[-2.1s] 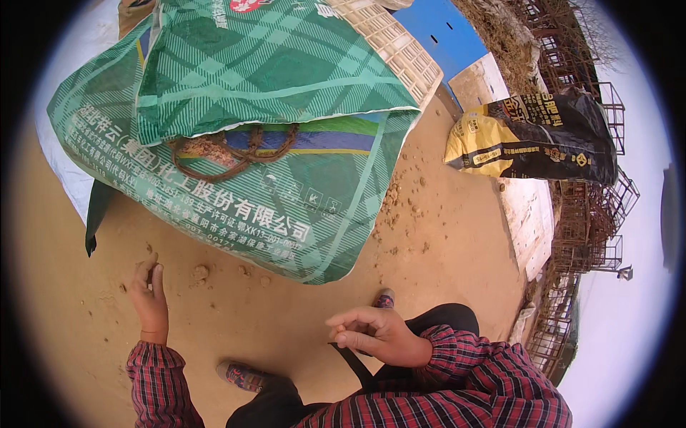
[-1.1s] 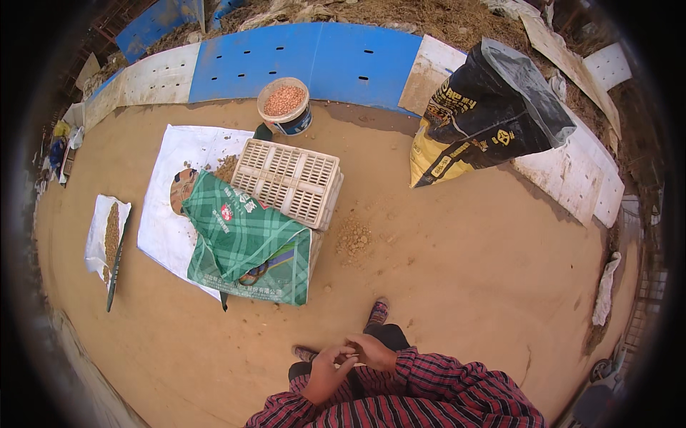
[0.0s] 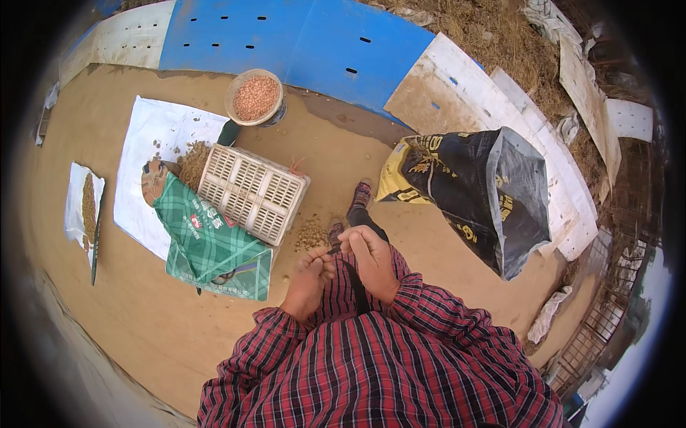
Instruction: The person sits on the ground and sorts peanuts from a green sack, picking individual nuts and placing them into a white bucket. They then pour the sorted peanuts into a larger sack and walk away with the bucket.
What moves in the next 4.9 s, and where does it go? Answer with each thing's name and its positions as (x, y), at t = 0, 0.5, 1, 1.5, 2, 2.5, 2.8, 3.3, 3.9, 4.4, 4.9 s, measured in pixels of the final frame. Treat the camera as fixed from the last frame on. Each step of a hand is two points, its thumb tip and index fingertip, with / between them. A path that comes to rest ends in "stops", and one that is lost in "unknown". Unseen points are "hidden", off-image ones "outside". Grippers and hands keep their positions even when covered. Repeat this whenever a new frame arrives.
left hand: (321, 257)/(329, 249) (338, 184)/(343, 185) (358, 152)/(361, 155) (356, 149)/(360, 149) (351, 143)/(355, 142) (347, 140)/(352, 138) (347, 139)/(352, 138) (343, 136)/(350, 135) (342, 134)/(348, 132) (344, 136)/(350, 136) (347, 139)/(352, 139)
right hand: (354, 236)/(342, 240) (370, 162)/(362, 170) (395, 136)/(396, 141) (406, 136)/(409, 141) (346, 111)/(349, 109) (335, 104)/(334, 102) (330, 104)/(328, 101) (316, 96)/(314, 94) (315, 103)/(314, 100) (309, 112)/(309, 108) (314, 121)/(312, 117)

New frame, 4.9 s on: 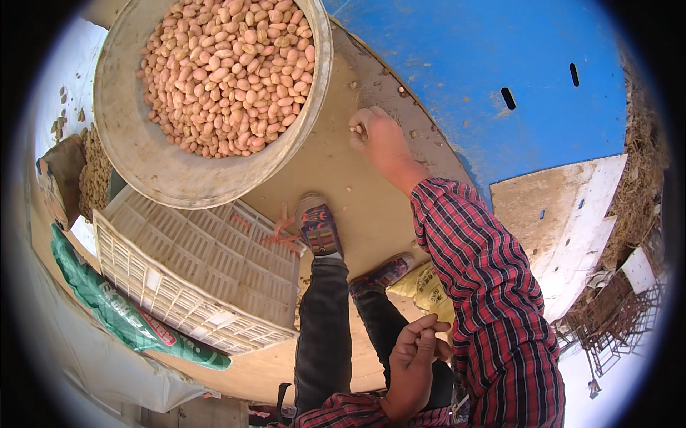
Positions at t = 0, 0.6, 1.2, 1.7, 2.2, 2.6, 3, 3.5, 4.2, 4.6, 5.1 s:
white and blue bucket with red handle: (214, 91) (214, 91) (214, 91) (214, 91) (214, 91) (214, 91) (214, 91) (214, 91) (214, 91) (267, 64) (180, 86)
single pink peanut: (348, 188) (348, 188) hidden hidden (370, 200) hidden hidden hidden hidden hidden hidden
left hand: (428, 332)/(435, 317) (428, 323)/(435, 309) (416, 324)/(423, 309) (423, 323)/(428, 308) (334, 278)/(337, 261) (225, 209)/(213, 190) (232, 165)/(238, 163) (279, 223)/(273, 213) (325, 410)/(326, 405) (372, 425)/(375, 419) (361, 418)/(364, 411)
right hand: (359, 136)/(358, 128) (351, 164)/(358, 137) (353, 213)/(348, 208) (363, 212)/(358, 207) (361, 224)/(359, 209) (350, 235)/(365, 220) (453, 346)/(459, 345) (446, 347)/(444, 340) (386, 19)/(394, 30) outside (266, 146)/(276, 109)

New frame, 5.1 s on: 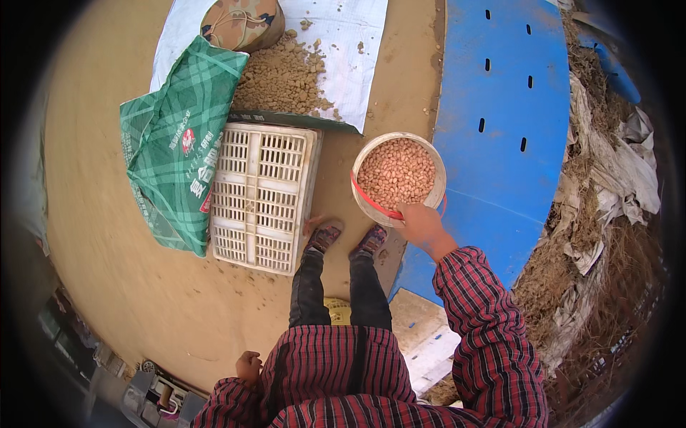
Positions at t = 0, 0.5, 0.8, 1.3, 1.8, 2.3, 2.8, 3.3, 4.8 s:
left hand: (254, 358)/(257, 355) (236, 350)/(240, 347) (258, 321)/(261, 316) (400, 254)/(403, 248) (403, 246)/(404, 238) (382, 237)/(364, 218) (395, 244)/(380, 232) (401, 243)/(387, 239) (377, 199)/(362, 180)
right hand: (398, 221)/(405, 214) (397, 218)/(404, 217) (394, 239)/(400, 234) (391, 117)/(393, 121) (384, 109)/(389, 108) (408, 218)/(411, 206) (371, 158)/(377, 161) (320, 118)/(329, 118) (405, 232)/(409, 220)

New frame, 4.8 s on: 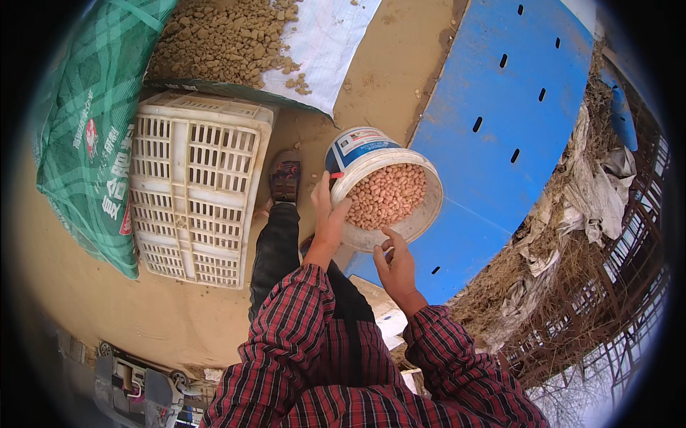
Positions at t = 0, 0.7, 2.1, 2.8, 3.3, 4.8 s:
white and blue bucket with red handle: (383, 189) (382, 190) (384, 204) (384, 253) (378, 342) (229, 425)
left hand: (347, 204)/(327, 174) (327, 276)/(322, 260) (305, 191)/(300, 189) (195, 361)/(196, 355) (172, 375)/(171, 367) outside
right hand: (378, 250)/(383, 234) (373, 256)/(382, 255) (374, 286)/(378, 278) (397, 299)/(398, 300) (389, 371)/(383, 369) outside/(248, 421)

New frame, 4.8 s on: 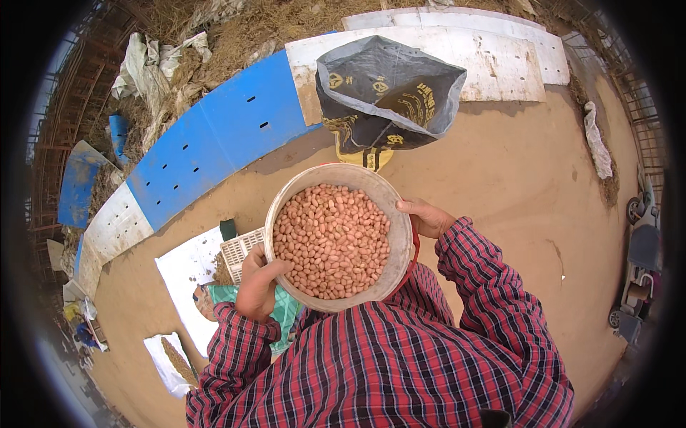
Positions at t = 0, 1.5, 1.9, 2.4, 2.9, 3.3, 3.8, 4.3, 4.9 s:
white and blue bucket with red handle: (339, 238) (432, 90) (449, 78) (455, 92) (423, 113) (425, 119) (422, 121) (406, 121) (406, 140)
black and yellow sack: (386, 102) (360, 128) (367, 126) (374, 130) (357, 131) (357, 134) (354, 130) (350, 130) (358, 116)
left hand: (288, 263)/(283, 245) (358, 136)/(349, 140) (365, 129)/(349, 129) (373, 134)/(362, 132) (388, 134)/(373, 129) (394, 131)/(381, 128) (390, 135)/(382, 130) (384, 123)/(380, 140) (396, 141)/(390, 146)
right hand: (395, 209)/(380, 199) (484, 70)/(478, 65) (508, 57)/(496, 49) (500, 66)/(493, 60) (437, 100)/(444, 96) (416, 128)/(429, 117) (406, 141)/(416, 126) (384, 152)/(398, 138) (449, 129)/(454, 132)

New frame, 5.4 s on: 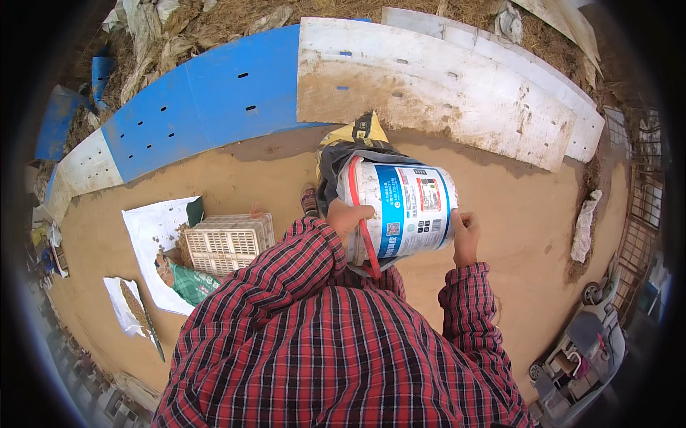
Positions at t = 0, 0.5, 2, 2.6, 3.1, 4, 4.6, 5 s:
white and blue bucket with red handle: (394, 210) (390, 211) (395, 222) (321, 163) (325, 156) (507, 305) (488, 315) (488, 317)
black and yellow sack: (348, 152) (347, 146) (331, 162) (395, 191) (385, 195) (453, 254) (451, 255) (447, 252)
left hand: (371, 213)/(369, 204) (348, 213)/(355, 196) (349, 223)/(362, 212) (261, 209)/(278, 176) (260, 185)/(278, 157) (479, 300)/(484, 294) (466, 319)/(466, 314) (467, 322)/(463, 320)
right hand: (455, 211)/(455, 220) (458, 214)/(461, 226) (461, 240)/(469, 258) (392, 235)/(406, 225) (346, 226)/(353, 213) (470, 331)/(468, 320) (445, 350)/(441, 342) (438, 354)/(432, 347)

